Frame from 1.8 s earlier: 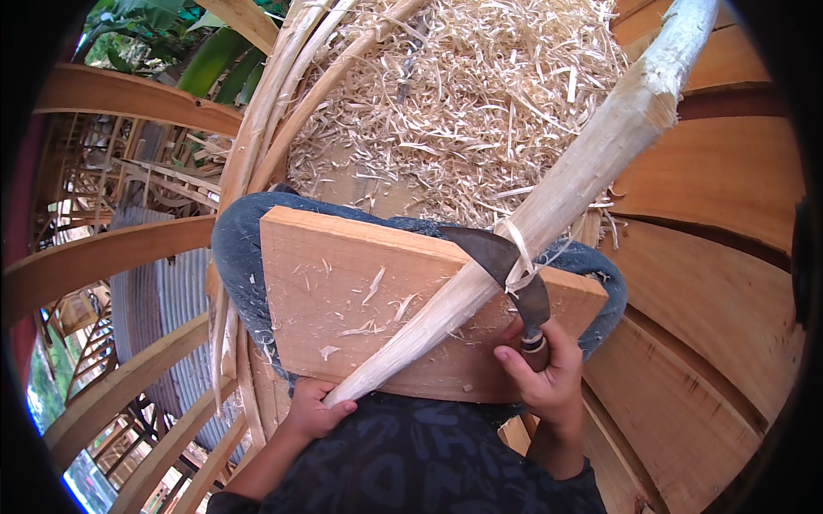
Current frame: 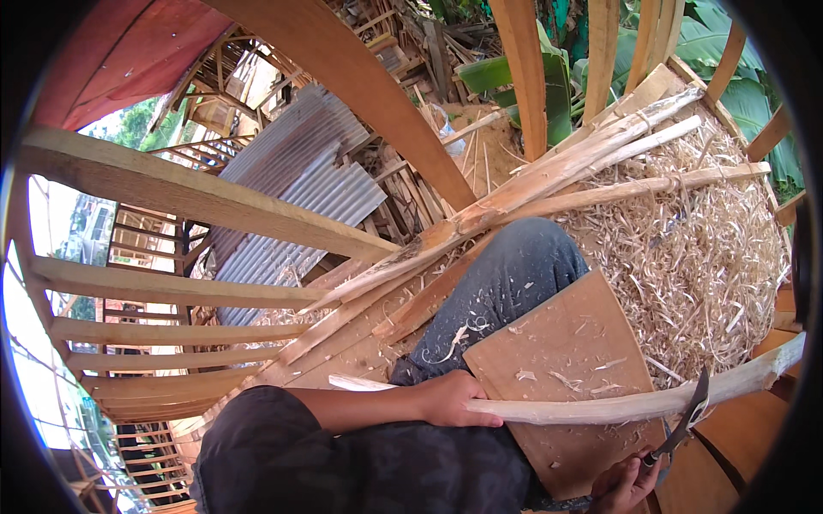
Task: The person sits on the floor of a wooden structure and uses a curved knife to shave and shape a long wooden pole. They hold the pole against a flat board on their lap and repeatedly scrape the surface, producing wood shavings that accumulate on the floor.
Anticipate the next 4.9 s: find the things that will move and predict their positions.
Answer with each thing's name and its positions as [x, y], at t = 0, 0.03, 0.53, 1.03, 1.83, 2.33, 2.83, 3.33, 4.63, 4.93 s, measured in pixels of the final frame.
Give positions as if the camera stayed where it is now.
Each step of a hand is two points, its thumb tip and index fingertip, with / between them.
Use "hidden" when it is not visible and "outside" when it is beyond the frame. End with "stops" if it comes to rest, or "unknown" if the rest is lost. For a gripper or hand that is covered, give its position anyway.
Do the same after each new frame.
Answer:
long pale wooden pole: [598, 411] [597, 412] [606, 411] [659, 388] [663, 396] [662, 404] [644, 402] [636, 409] hidden [620, 430]
curved knife with dark handle: [688, 418] [687, 419] [627, 418] [674, 411] [666, 412] [664, 433] [623, 444] [573, 441] [603, 439] [712, 462]
left hand: [497, 423]/[479, 413] [497, 423]/[478, 413] [490, 421]/[476, 408] [469, 415]/[463, 402] [470, 419]/[465, 405] [468, 419]/[463, 405] [468, 419]/[454, 404] [472, 419]/[462, 405] unknown
right hand: [635, 454]/[636, 454] [635, 453]/[638, 453] [590, 462]/[599, 454] [618, 457]/[625, 447] [616, 463]/[617, 452] [623, 470]/[626, 465] [612, 455]/[616, 462] [562, 449]/[575, 473] [596, 447]/[605, 482] [691, 462]/[658, 500]

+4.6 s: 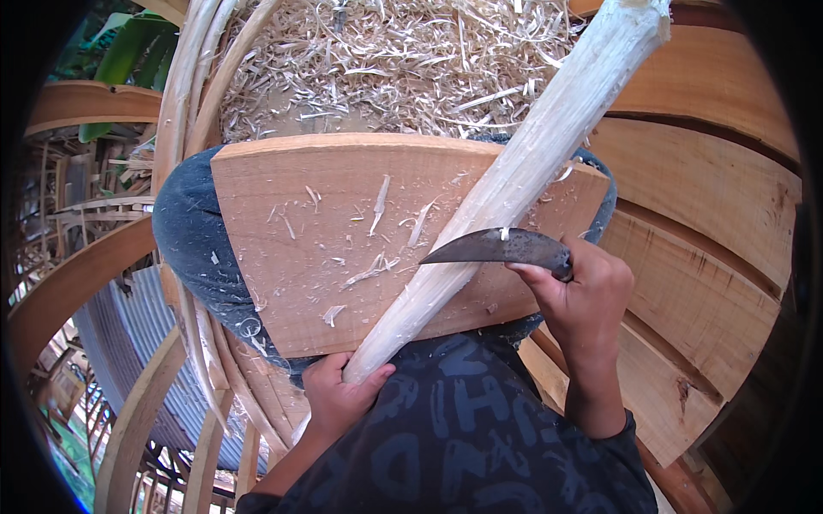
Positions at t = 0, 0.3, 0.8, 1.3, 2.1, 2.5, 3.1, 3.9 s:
long pale wooden pole: hidden [518, 198] [512, 194] [509, 171] [499, 155] [515, 155] [480, 167] [444, 144]
curved knife with dark handle: [508, 245] [670, 143] [523, 239] [532, 208] [519, 214] [686, 95] [473, 291] [502, 207]
right hand: [509, 264]/[566, 275] [644, 166]/[647, 225] [517, 263]/[574, 270] [531, 223]/[590, 231] [527, 236]/[582, 244] [675, 111]/[677, 175] [480, 312]/[538, 297] [506, 232]/[567, 239]

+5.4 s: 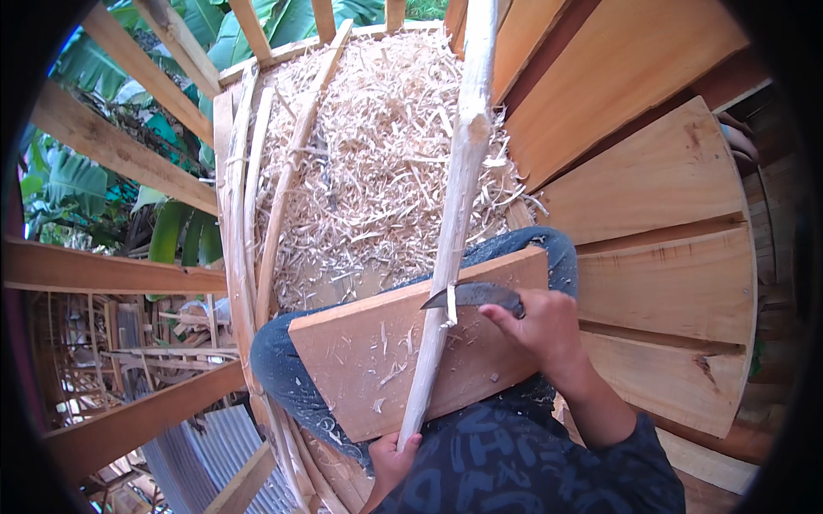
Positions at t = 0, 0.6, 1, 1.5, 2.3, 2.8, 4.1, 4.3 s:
long pale wooden pole: [447, 263] [447, 254] [444, 260] [393, 270] [403, 264] [406, 258] [429, 260] [430, 263]
curved knife with dark handle: [478, 294] [467, 279] [440, 325] [470, 248] [406, 339] [418, 262] [455, 225] [424, 317]
left hand: [419, 434]/[413, 438] [419, 433]/[415, 440] [413, 437]/[410, 444] [399, 445]/[403, 453] [400, 443]/[406, 454] [401, 446]/[404, 456] [409, 441]/[403, 451] [406, 442]/[401, 452]
right hand: [480, 315]/[524, 312] [487, 266]/[529, 269] [457, 335]/[502, 323] [471, 283]/[517, 282] [419, 349]/[470, 329] [419, 305]/[471, 288] [454, 263]/[505, 257] [445, 306]/[496, 293]

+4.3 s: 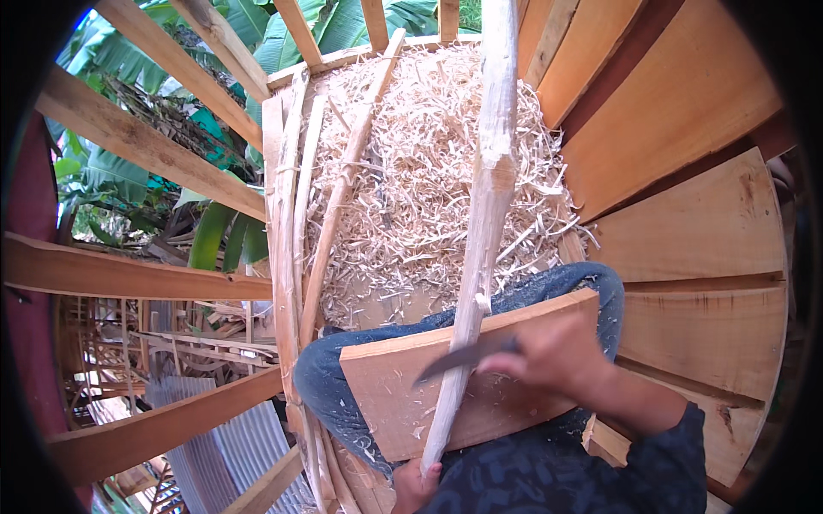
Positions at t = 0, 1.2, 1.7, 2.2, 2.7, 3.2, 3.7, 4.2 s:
curved knife with dark handle: [469, 353] [514, 313] [493, 332] [491, 334] [493, 335] [494, 330] [497, 325] [499, 324]
left hand: [435, 463]/[428, 471] [421, 474]/[419, 484] [436, 477]/[428, 472] stops
right hand: [492, 345]/[541, 333] [547, 368]/[539, 353] [510, 372]/[512, 356] [506, 369]/[513, 353] [516, 397]/[513, 385] [528, 377]/[527, 370] [517, 365]/[519, 354] [510, 361]/[512, 349]

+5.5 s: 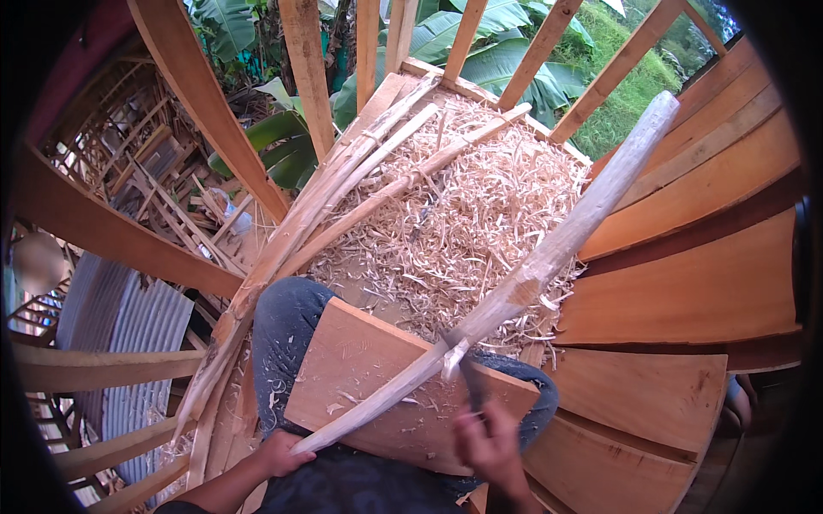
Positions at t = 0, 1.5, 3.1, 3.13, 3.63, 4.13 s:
long pale wooden pole: [469, 332] [486, 342] [487, 341] [486, 341] [486, 339] [477, 341]
curved knife with dark handle: [469, 373] [483, 365] [488, 368] [488, 368] [496, 360] [488, 363]
right hand: [444, 431]/[444, 428] [461, 409]/[473, 402] [460, 421]/[471, 404] [458, 420]/[471, 404] [482, 420]/[482, 409] [471, 424]/[467, 413]

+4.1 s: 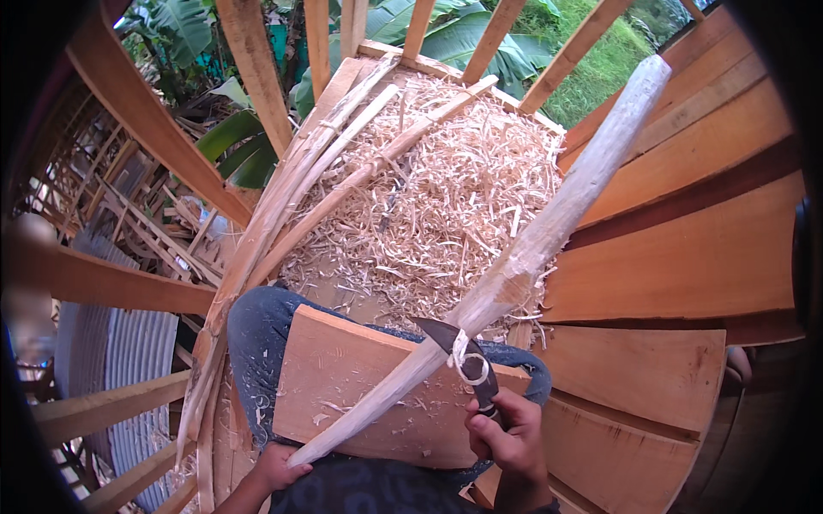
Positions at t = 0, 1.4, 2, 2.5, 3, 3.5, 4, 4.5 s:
long pale wooden pole: [460, 328] [452, 331] [451, 331] [461, 334] [463, 332] [468, 336] [429, 319] [420, 320]
curved knife with dark handle: [472, 360] [418, 383] [476, 352] [567, 318] [617, 318] [599, 351] [413, 396] [392, 391]
right hand: [460, 426]/[455, 414] [427, 428]/[433, 410] [467, 417]/[464, 408] [528, 386]/[522, 386] [573, 373]/[566, 371] [531, 390]/[539, 391] [436, 417]/[442, 406] [399, 410]/[440, 408]

